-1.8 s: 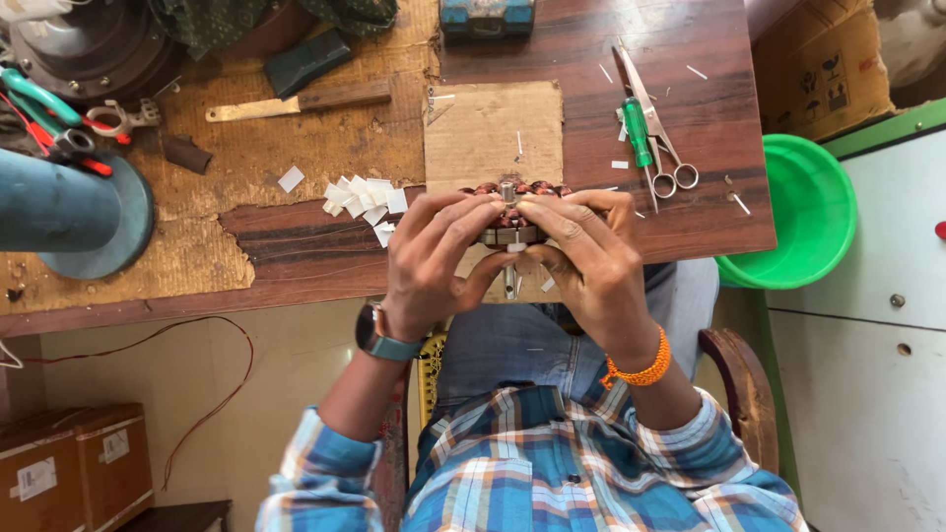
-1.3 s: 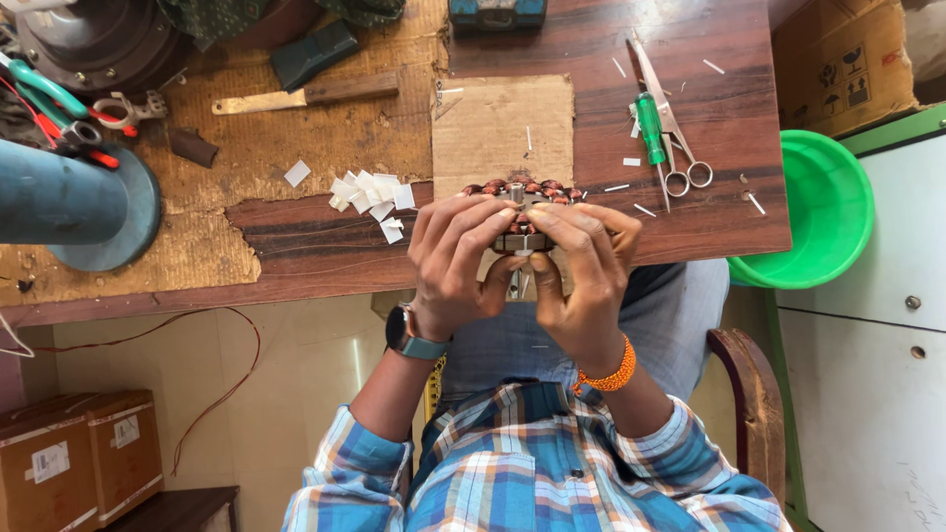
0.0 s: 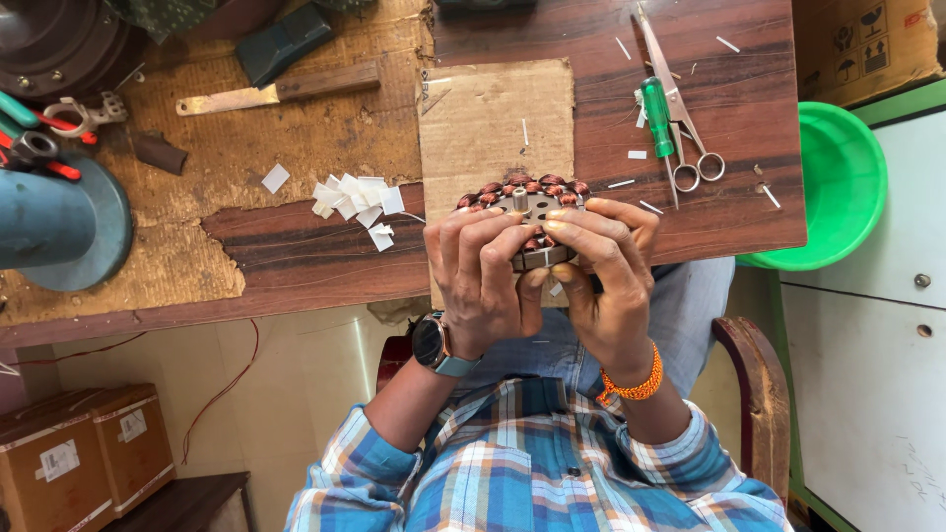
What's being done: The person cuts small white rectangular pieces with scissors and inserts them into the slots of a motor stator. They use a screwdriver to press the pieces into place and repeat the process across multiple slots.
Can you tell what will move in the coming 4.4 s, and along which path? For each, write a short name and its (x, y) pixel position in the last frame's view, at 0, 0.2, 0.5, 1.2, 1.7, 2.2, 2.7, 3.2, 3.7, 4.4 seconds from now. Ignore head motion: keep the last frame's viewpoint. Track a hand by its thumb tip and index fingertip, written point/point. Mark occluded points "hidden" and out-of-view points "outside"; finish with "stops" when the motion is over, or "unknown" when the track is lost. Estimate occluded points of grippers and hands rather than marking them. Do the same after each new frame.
motor stator with copper windings: (529, 222) (529, 218) (531, 232) (520, 253) (528, 262) (541, 253) (537, 262) (535, 256) (535, 261) (550, 279)
green-handled screwdriver: (661, 130) (661, 130) (661, 130) (661, 130) (642, 148) (646, 326) (569, 290) (561, 290) (553, 285) (653, 286)
steel scissors: (676, 106) (676, 106) (676, 106) (676, 106) (664, 103) (674, 129) stops
left hand: (548, 264)/(525, 225) (549, 258)/(528, 218) (540, 274)/(534, 230) (524, 294)/(508, 261) (527, 298)/(524, 277) (526, 289)/(554, 253) (523, 295)/(553, 263) (525, 289)/(555, 259) (524, 284)/(567, 268) (531, 328)/(578, 301)
right hand: (546, 261)/(557, 224) (547, 254)/(556, 214) (592, 262)/(609, 216) (700, 182)/(687, 162) (662, 180)/(646, 160) (641, 353)/(653, 316) (590, 324)/(593, 302) (582, 320)/(581, 298) (579, 323)/(573, 303) (644, 316)/(635, 284)

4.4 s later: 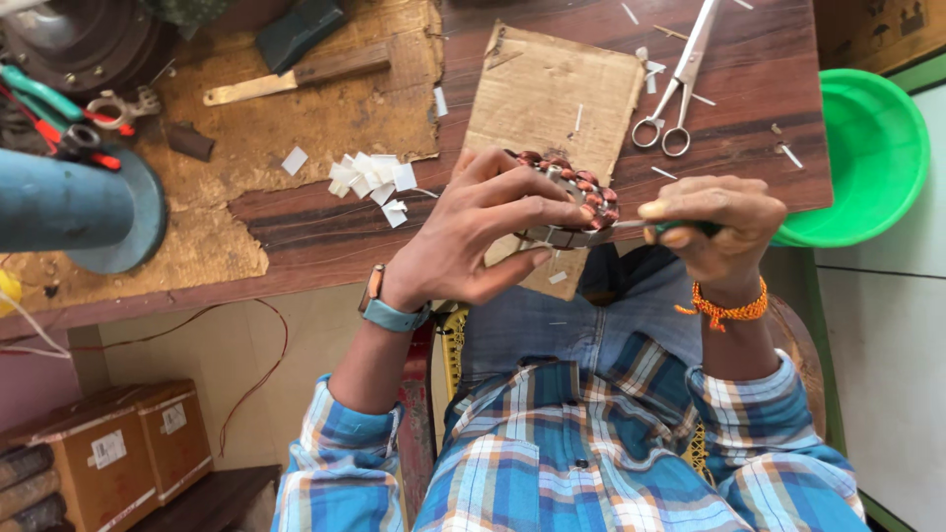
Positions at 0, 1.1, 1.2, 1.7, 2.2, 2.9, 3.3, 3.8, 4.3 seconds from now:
motor stator with copper windings: (554, 199) (555, 180) (555, 180) (563, 170) (557, 186) (568, 198) (561, 192) (566, 197) (563, 203)
green-handled screwdriver: (668, 226) (587, 215) (589, 212) (643, 199) (582, 226) (624, 243) (616, 237) (628, 236) (694, 230)
left hand: (537, 255)/(583, 217) (546, 238)/(558, 199) (544, 241)/(562, 200) (543, 236)/(566, 193) (540, 246)/(564, 201) (564, 258)/(605, 216) (561, 249)/(602, 202) (578, 255)/(623, 208) (564, 267)/(603, 216)
right hand: (654, 237)/(645, 208) (624, 239)/(604, 207) (631, 238)/(601, 203) (677, 224)/(600, 189) (609, 262)/(598, 216) (669, 279)/(641, 238) (647, 272)/(631, 235) (680, 287)/(649, 235) (678, 255)/(661, 214)

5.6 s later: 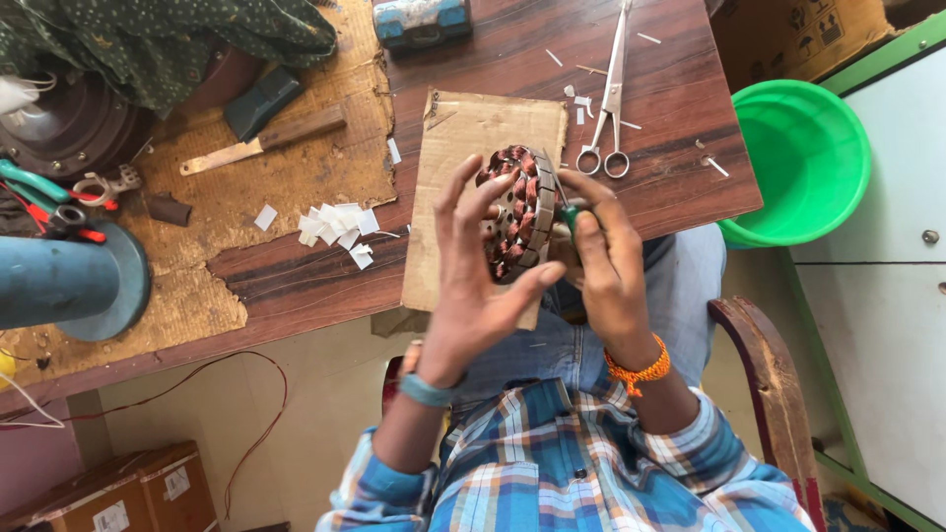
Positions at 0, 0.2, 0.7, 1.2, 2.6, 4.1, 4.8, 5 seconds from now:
motor stator with copper windings: (517, 211) (498, 205) (461, 214) (458, 227) (440, 145) (413, 188) (424, 236) (440, 242)
green-handled screwdriver: (569, 211) (552, 193) (555, 204) (514, 292) (481, 206) (438, 203) (547, 228) (532, 250)
left hand: (563, 266)/(495, 171) (502, 279)/(489, 156) (466, 245)/(439, 195) (462, 250)/(430, 217) (447, 174)/(448, 109) (425, 212)/(415, 153) (425, 267)/(436, 221) (441, 270)/(451, 222)
right hand: (587, 214)/(569, 180) (559, 196)/(540, 155) (564, 212)/(545, 185) (495, 308)/(508, 264) (453, 210)/(478, 185) (463, 217)/(440, 194) (532, 237)/(529, 208) (520, 260)/(520, 231)

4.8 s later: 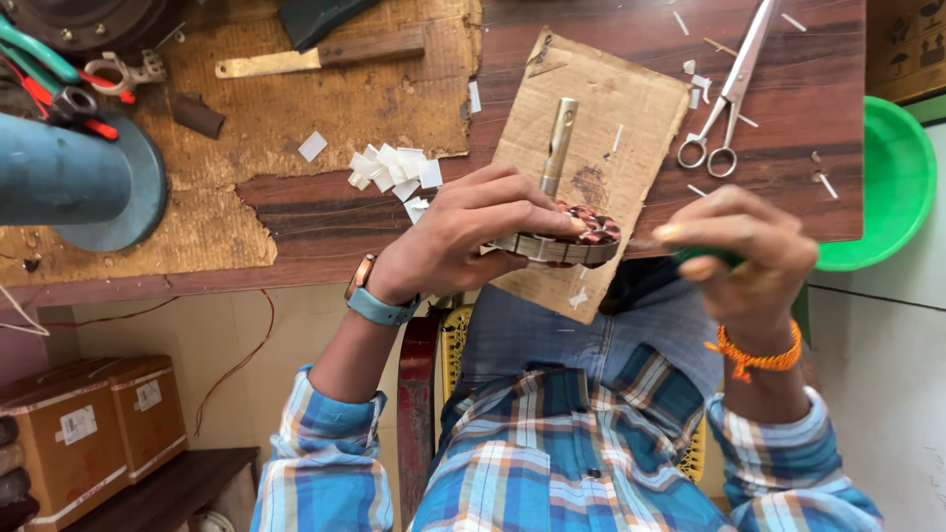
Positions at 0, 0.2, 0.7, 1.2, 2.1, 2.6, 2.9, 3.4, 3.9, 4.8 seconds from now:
motor stator with copper windings: (550, 236) (569, 248) (592, 244) (579, 245) (562, 233) (558, 184) (551, 181) (558, 216) (589, 219) (603, 245)
green-handled screwdriver: (695, 256) (654, 269) (624, 252) (691, 233) (663, 262) (640, 284) (588, 275) (571, 270) (567, 264) (712, 170)
left hand: (534, 268)/(582, 228) (553, 276)/(598, 232) (587, 290)/(581, 230) (559, 234)/(551, 210) (537, 178)/(534, 204) (546, 157)/(537, 186) (533, 155)/(527, 188) (547, 197)/(535, 207) (563, 168)/(557, 202) (605, 207)/(588, 210)
right hand: (680, 263)/(670, 225) (646, 281)/(647, 246) (660, 275)/(667, 251) (737, 230)/(700, 221) (735, 248)/(667, 248) (608, 285)/(629, 250) (592, 284)/(598, 255) (602, 300)/(594, 264) (625, 291)/(602, 242) (721, 196)/(748, 140)

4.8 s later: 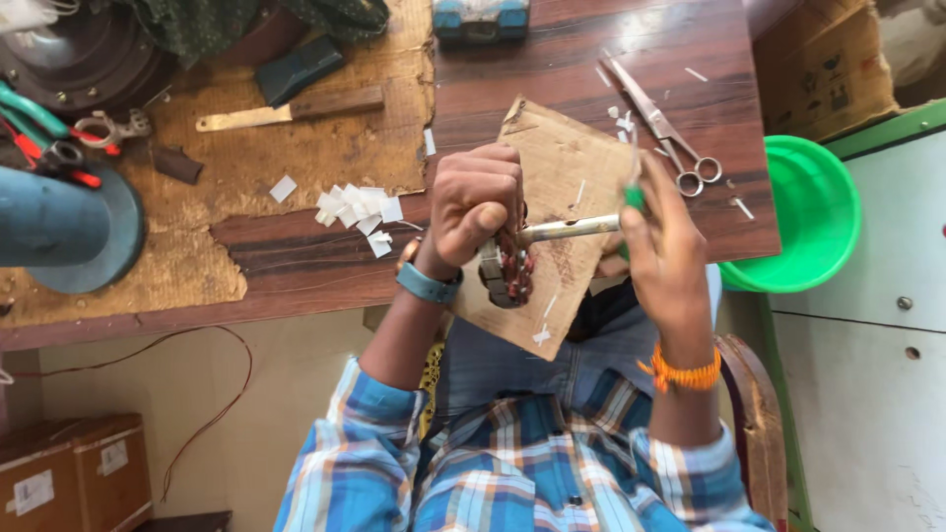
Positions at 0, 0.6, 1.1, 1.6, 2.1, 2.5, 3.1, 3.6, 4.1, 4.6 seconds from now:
motor stator with copper windings: (507, 251) (546, 248) (568, 168) (539, 185) (548, 209) (546, 171) (505, 178) (537, 196) (556, 204) (556, 204)
green-handled screwdriver: (633, 195) (514, 60) stops
steel scissors: (658, 126) (658, 126) (658, 126) (658, 126) (658, 126) (658, 126) (658, 126) (658, 126) (668, 185) (726, 280)
small cardboard sheet: (544, 226) (544, 226) (544, 226) (544, 226) (540, 245) (523, 220) (531, 215) stops
small white rectangular piece: (282, 189) (282, 189) (282, 189) (284, 196) (299, 309) (290, 355) hidden hidden (408, 234) (509, 247)
left hand: (492, 212)/(500, 224) (646, 215)/(623, 230) (225, 234)/(302, 218) (282, 212)/(269, 194) (304, 332)/(282, 303) (299, 339)/(281, 350) (341, 300)/(348, 292) (489, 233)/(492, 231) (413, 238)/(428, 228) (500, 251)/(525, 238)
right hand: (628, 213)/(649, 165) (563, 268)/(565, 254) (557, 208)/(542, 230) (531, 222)/(510, 228) (540, 263)/(538, 235) (536, 215)/(536, 189) (511, 215)/(513, 208) (618, 240)/(626, 215) (686, 261)/(708, 225) (719, 323)/(761, 268)

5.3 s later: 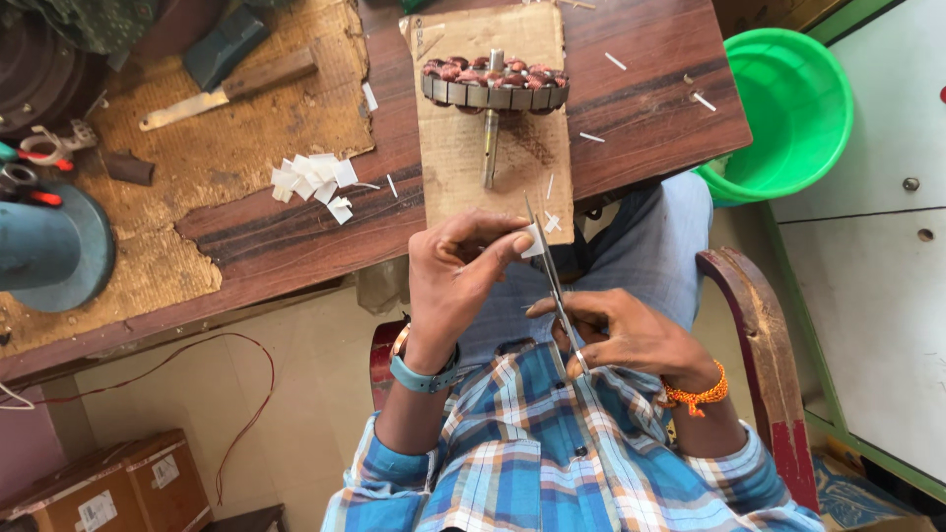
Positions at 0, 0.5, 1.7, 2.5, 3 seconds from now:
steel scissors: (551, 278) (544, 271) (665, 181) (660, 214) (664, 206)
left hand: (523, 240)/(522, 226) (514, 229)/(512, 228) (528, 258)/(529, 189) (563, 256)/(564, 240) (558, 268)/(581, 259)
right hand: (564, 381)/(533, 318) (559, 373)/(526, 318) (577, 248)/(578, 202) (571, 249)/(585, 230) (569, 248)/(580, 230)

